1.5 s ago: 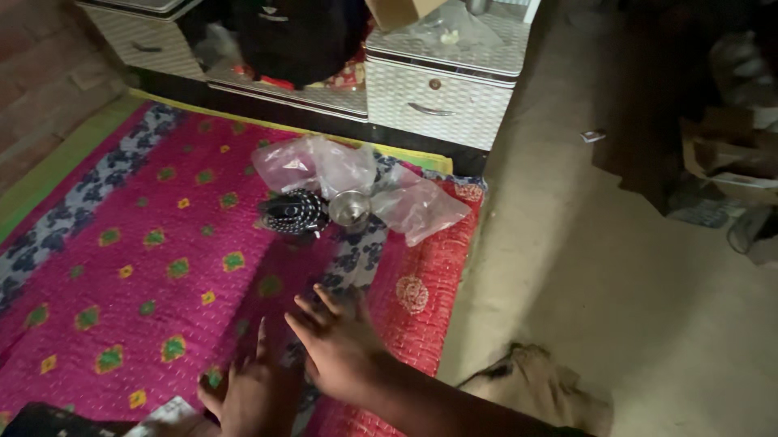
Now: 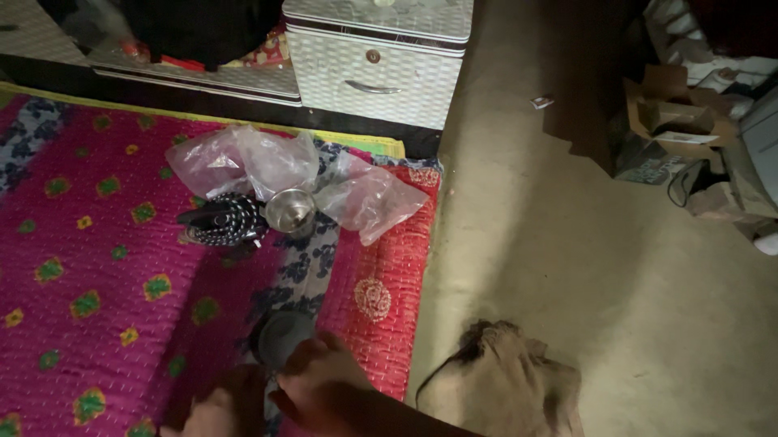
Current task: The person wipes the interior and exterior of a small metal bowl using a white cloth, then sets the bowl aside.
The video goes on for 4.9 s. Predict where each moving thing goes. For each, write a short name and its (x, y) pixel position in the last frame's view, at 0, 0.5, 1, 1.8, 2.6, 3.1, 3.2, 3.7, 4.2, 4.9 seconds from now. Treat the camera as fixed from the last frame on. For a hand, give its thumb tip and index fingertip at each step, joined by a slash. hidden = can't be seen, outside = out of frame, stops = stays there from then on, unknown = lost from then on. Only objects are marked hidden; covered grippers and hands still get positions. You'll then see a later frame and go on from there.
small steel bowl: (291, 211) (291, 211) (291, 211) (291, 211) (291, 211) (301, 226) (291, 228) (270, 220) (188, 246) outside
left hand: (261, 376)/(235, 366) (266, 369)/(239, 367) (261, 346)/(241, 341) (281, 270)/(248, 218) (281, 264)/(264, 212) (279, 271)/(279, 233) (276, 279)/(278, 243) (277, 255)/(260, 219) (235, 278)/(141, 244) outside
right hand: (275, 401)/(288, 380) (285, 381)/(290, 376) (287, 330)/(284, 315) (284, 287)/(268, 236) (306, 282)/(287, 241) (307, 270)/(296, 260) (313, 273)/(296, 258) (287, 252)/(271, 244) (203, 296)/(199, 269) outside

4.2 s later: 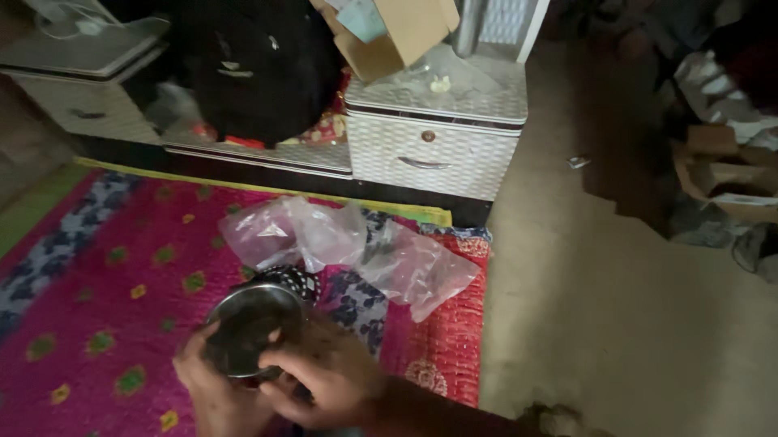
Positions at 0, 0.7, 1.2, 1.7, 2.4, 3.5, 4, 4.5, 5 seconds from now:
small steel bowl: (255, 330) outside outside hidden hidden hidden outside outside outside
left hand: (293, 360)/(214, 329) outside outside unknown
right hand: (271, 390)/(271, 362) outside outside unknown

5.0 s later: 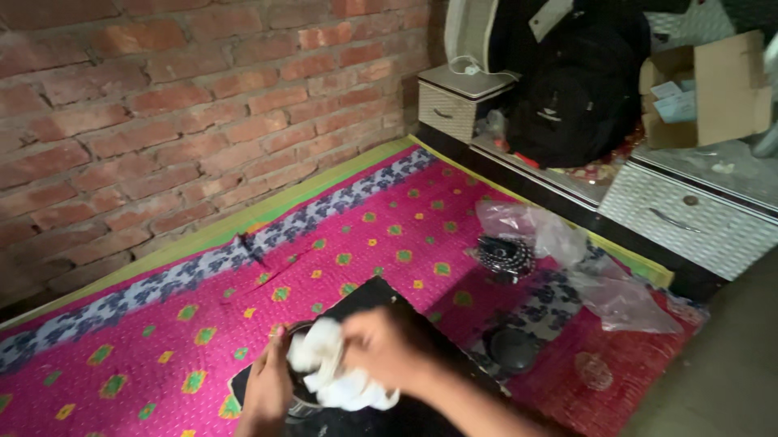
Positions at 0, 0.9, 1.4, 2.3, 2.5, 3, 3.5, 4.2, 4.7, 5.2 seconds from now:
small steel bowl: (304, 367) (330, 358) (324, 359) (313, 360) (312, 366) (313, 369) (313, 364) (315, 367) (328, 365) (322, 393)
white cloth: (338, 368) (331, 409) (304, 374) (336, 420) (347, 405) (361, 362) (334, 402) (345, 422) (374, 366) (334, 365)
left hand: (278, 334)/(304, 334) (300, 333)/(316, 338) (311, 349)/(314, 336) (285, 335)/(309, 330) (290, 339)/(309, 336) (285, 334)/(302, 332) (296, 333)/(313, 332) (284, 334)/(306, 333) (306, 339)/(316, 337) (302, 337)/(314, 338)
right hand: (346, 355)/(336, 349) (376, 404)/(369, 406) (325, 367)/(326, 347) (324, 395)/(312, 384) (330, 391)/(317, 395) (318, 380)/(308, 368) (308, 365)/(331, 360) (322, 406)/(324, 410) (322, 389)/(312, 380) (320, 360)/(334, 327)

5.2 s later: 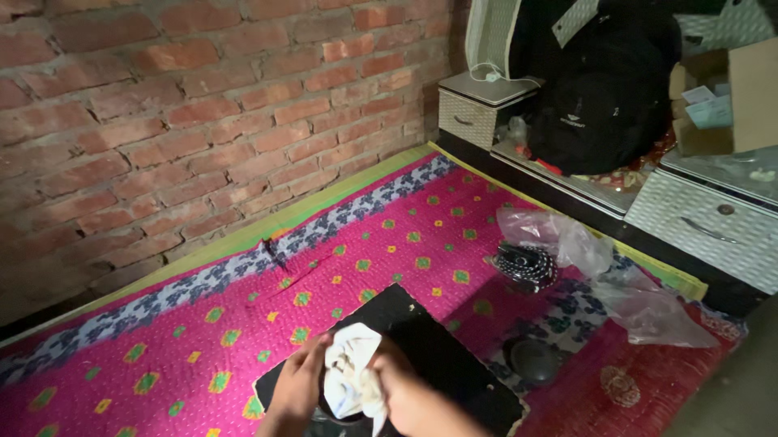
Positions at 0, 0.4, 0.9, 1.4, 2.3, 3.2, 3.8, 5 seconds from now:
small steel bowl: (340, 401) (353, 371) (343, 355) (318, 367) (343, 365) (338, 363) (323, 366) (315, 393)
white cloth: (353, 373) (324, 397) (325, 402) (304, 415) (335, 414) (325, 409) (356, 386) (329, 337)
left hand: (322, 344)/(334, 345) (322, 336)/(333, 336) (324, 353)/(330, 335) (289, 365)/(300, 342) (322, 354)/(331, 336) (312, 354)/(322, 337) (309, 347)/(319, 336) (296, 342)/(315, 343)
right hand: (339, 368)/(353, 335) (304, 408)/(311, 376) (333, 403)/(334, 379) (307, 416)/(310, 406) (344, 421)/(336, 411) (338, 420)/(335, 409) (361, 405)/(352, 388) (346, 400)/(341, 391)

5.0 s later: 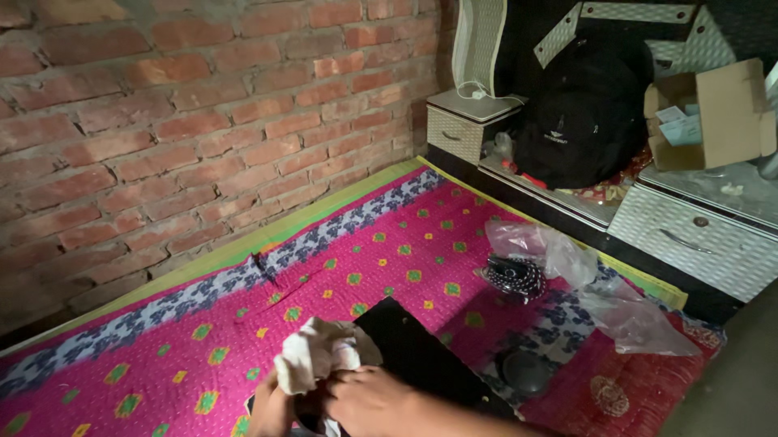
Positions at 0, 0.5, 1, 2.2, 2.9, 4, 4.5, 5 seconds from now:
small steel bowl: (309, 410) (310, 407) (321, 398) (320, 371) (310, 400) (330, 371) (300, 380) (317, 378)
white cloth: (323, 352) (338, 359) (351, 348) (329, 382) (330, 360) (385, 390) (383, 382) (391, 391)
left hand: (289, 358)/(308, 359) (300, 368)/(307, 355) (310, 371)/(320, 350) (300, 365)/(314, 353) (288, 364)/(295, 350) (307, 367)/(314, 356) (286, 366)/(300, 352) (304, 372)/(316, 361)
right hand: (342, 416)/(336, 406) (324, 416)/(319, 405) (318, 402)/(319, 392) (311, 416)/(305, 371) (345, 349)/(349, 338) (329, 423)/(330, 413) (322, 413)/(313, 397) (314, 410)/(308, 410)

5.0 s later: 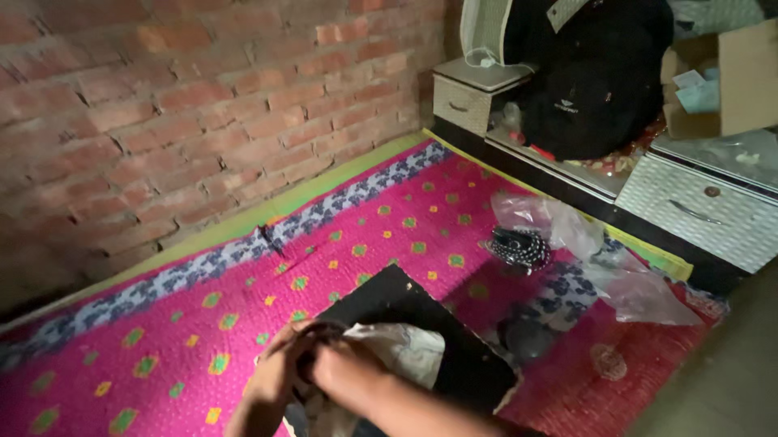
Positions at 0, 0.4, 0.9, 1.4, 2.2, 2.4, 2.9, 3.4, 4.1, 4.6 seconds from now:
white cloth: (391, 357) (387, 359) (385, 362) (390, 369) (399, 382) (401, 382) (401, 382) (400, 380) (398, 378) (404, 375)
right hand: (317, 374)/(311, 374) (321, 372)/(318, 371) (321, 366)/(314, 354) (318, 370)/(313, 364) (320, 382)/(314, 373) (319, 382)/(317, 376) (319, 383)/(310, 375) (314, 382)/(301, 371) (319, 395)/(311, 387) (320, 380)/(320, 380)

